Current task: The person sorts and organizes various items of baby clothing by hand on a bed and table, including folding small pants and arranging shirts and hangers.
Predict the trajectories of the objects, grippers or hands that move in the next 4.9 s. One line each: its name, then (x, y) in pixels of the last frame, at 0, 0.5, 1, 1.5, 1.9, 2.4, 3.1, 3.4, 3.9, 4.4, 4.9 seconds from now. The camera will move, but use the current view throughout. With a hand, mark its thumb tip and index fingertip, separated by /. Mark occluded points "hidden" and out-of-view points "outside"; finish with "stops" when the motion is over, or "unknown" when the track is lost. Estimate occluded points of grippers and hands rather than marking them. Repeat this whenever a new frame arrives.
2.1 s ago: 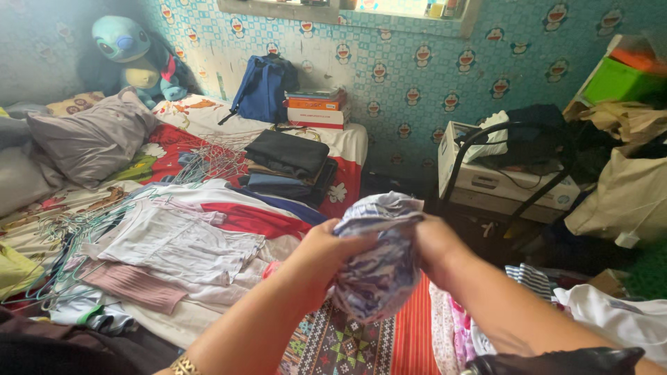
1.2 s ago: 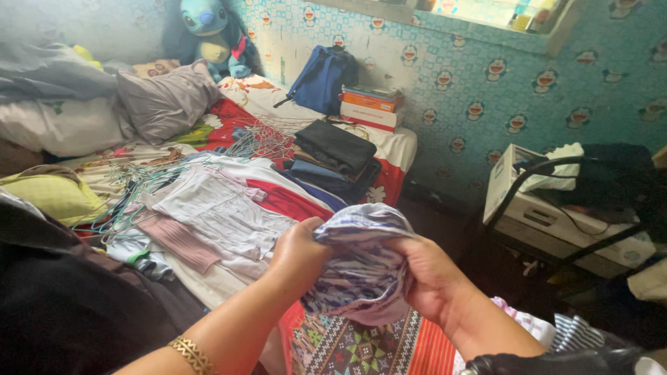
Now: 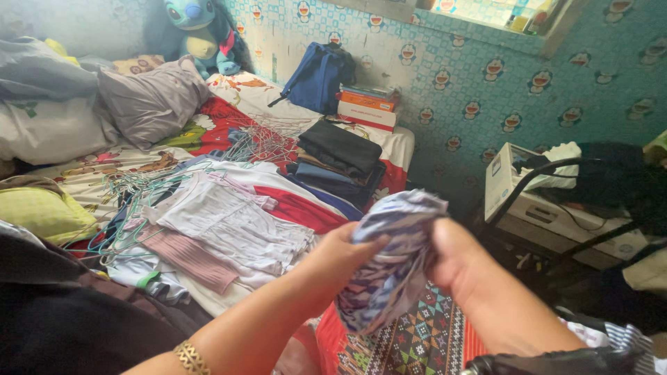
blue and white patterned baby pants: (391, 262) (430, 273) (450, 270) (438, 272) (457, 296) (487, 271) (399, 248) (398, 213) (464, 286) (477, 272) (475, 284)
left hand: (373, 245)/(385, 234) (415, 225)/(435, 229) (437, 221)/(451, 221) (401, 231)/(410, 213) (466, 274)/(459, 266) (470, 215)/(518, 228) (330, 226)/(342, 230) (318, 188)/(368, 206) (440, 260)/(444, 241) (386, 250)/(412, 257) (485, 258)/(488, 241)
right hand: (410, 214)/(393, 211) (443, 255)/(426, 243) (464, 256)/(446, 241) (468, 267)/(447, 241) (474, 258)/(449, 256) (486, 231)/(454, 227) (665, 208)/outside (592, 217)/(580, 213) (487, 246)/(469, 245) (554, 200)/(511, 215) (492, 273)/(491, 234)

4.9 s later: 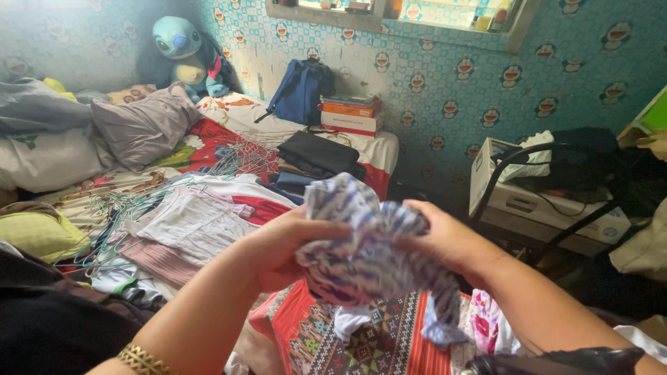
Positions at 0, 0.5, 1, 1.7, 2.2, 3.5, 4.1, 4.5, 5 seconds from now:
blue and white patterned baby pants: (365, 250) (388, 253) (375, 267) (403, 279) (393, 290) (392, 297) (385, 274) (344, 268) (343, 249)
left hand: (341, 218)/(362, 207) (387, 273)/(392, 237) (357, 222)/(375, 223) (396, 234)/(412, 228) (370, 249)/(384, 250) (391, 279)/(395, 264) (368, 207)/(404, 220) (337, 205)/(369, 229) (230, 234)/(220, 246)
right hand: (390, 241)/(399, 208) (408, 191)/(387, 195) (393, 224)/(380, 214) (411, 218)/(397, 212) (400, 240)/(392, 235) (394, 245)/(377, 252) (382, 234)/(364, 231) (372, 227)/(359, 234) (624, 158)/(609, 156)

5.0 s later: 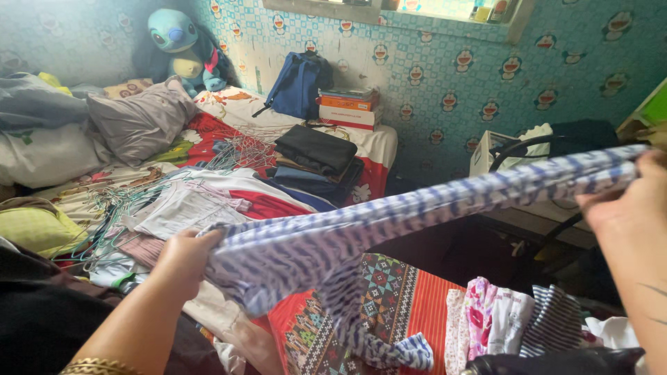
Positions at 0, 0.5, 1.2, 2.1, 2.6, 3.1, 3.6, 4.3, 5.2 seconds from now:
blue and white patterned baby pants: (339, 245) (323, 250) (373, 287) (388, 247) (380, 229) (390, 233) (405, 238) (378, 247) (330, 206)
left hand: (225, 230)/(215, 242) (225, 189)/(235, 194) (383, 263)/(383, 212) (345, 195)/(347, 187) (347, 164)/(323, 159) (332, 178)/(319, 172) (336, 149)/(336, 144) (406, 178)/(380, 163) (294, 124)/(312, 135)
right hand: (619, 153)/(604, 152) (517, 179)/(523, 174) (381, 203)/(370, 198) (484, 216)/(440, 208) (465, 203)/(469, 180) (489, 187)/(477, 181) (490, 163)/(484, 155) (401, 143)/(391, 134) (363, 242)/(338, 280)

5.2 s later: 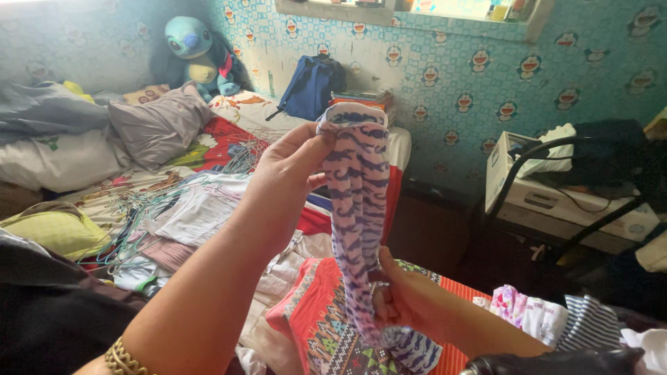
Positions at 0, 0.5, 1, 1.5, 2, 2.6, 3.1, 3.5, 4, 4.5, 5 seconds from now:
blue and white patterned baby pants: (357, 214) (366, 223) (394, 174) (387, 152) (425, 253) (421, 214) (418, 247) (423, 226) (459, 253) (363, 322) (362, 324)
left hand: (326, 132)/(343, 143) (307, 144)/(323, 145) (272, 101)/(287, 93) (242, 24)/(262, 3) (399, 212)/(423, 214) (411, 167)/(420, 160) (416, 208)/(420, 193) (422, 208)/(423, 198) (424, 187)/(430, 189) (314, 278)/(317, 274) (307, 275)/(300, 272)
right hand: (388, 250)/(363, 288) (425, 214)/(407, 219) (469, 170)/(462, 172) (503, 143)/(478, 150) (472, 199)/(467, 188) (491, 172)/(490, 150) (454, 196)/(452, 155) (465, 200)/(458, 168) (454, 156)/(445, 137) (332, 254)/(329, 239) (404, 293)/(407, 278)

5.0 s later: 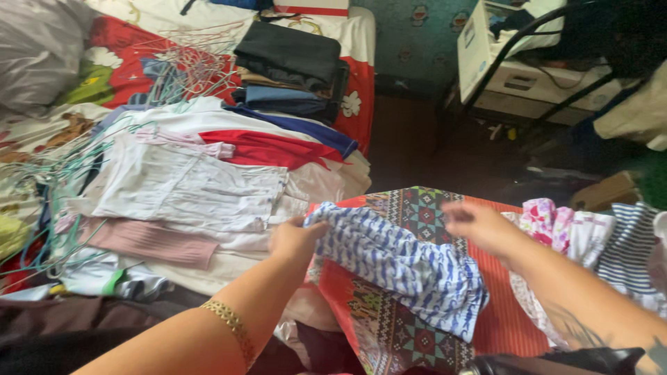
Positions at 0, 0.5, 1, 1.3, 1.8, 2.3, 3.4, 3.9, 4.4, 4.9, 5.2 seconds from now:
blue and white patterned baby pants: (401, 266) (399, 264) (404, 244) (407, 245) (431, 259) (438, 263) (430, 262) (441, 265) (389, 270) (385, 263) (457, 260)
left hand: (325, 228)/(311, 224) (344, 230)/(345, 199) (345, 225)/(333, 203) (343, 234)/(326, 197) (340, 239)/(341, 221) (421, 269)/(425, 253) (324, 218)/(320, 214) (427, 297)/(424, 254) (335, 229)/(361, 246) (354, 262)/(348, 285) (417, 227)/(425, 226)
right hand: (444, 225)/(437, 206) (457, 288)/(464, 265) (467, 254)/(493, 228) (470, 241)/(484, 243) (512, 261)/(506, 263) (501, 268)/(498, 268) (537, 248)/(526, 246) (534, 246)/(525, 245) (409, 242)/(400, 242) (421, 262)/(414, 262) (506, 286)/(483, 271)

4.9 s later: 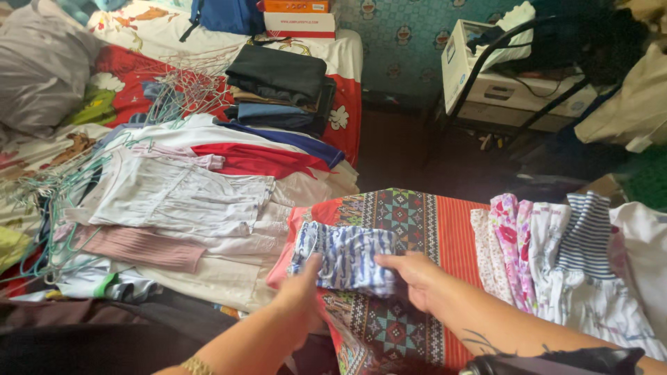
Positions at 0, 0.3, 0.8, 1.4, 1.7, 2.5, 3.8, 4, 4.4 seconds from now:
blue and white patterned baby pants: (346, 258) (400, 249) (644, 295) (595, 293) (577, 289) hidden hidden hidden hidden
white baby dress: (177, 196) (177, 196) (177, 196) (177, 196) (177, 196) (177, 196) (182, 194) (184, 202) (205, 211)
green wire hanger: hidden hidden hidden hidden hidden hidden (135, 159) (115, 153) (148, 147)
left hand: (317, 258)/(315, 282) (365, 219)/(377, 220) (652, 247)/(592, 208) (593, 278)/(607, 231) (597, 290)/(583, 236) (201, 234)/(201, 226) (23, 216)/(38, 209) (20, 183)/outside (140, 170)/(132, 178)
right hand: (376, 255)/(372, 257) (437, 268)/(422, 257) outside/(660, 338) (601, 289)/(617, 250) (581, 303)/(591, 259) (269, 233)/(251, 221) (134, 143)/(139, 155) (116, 153)/(122, 178) (149, 147)/(144, 168)

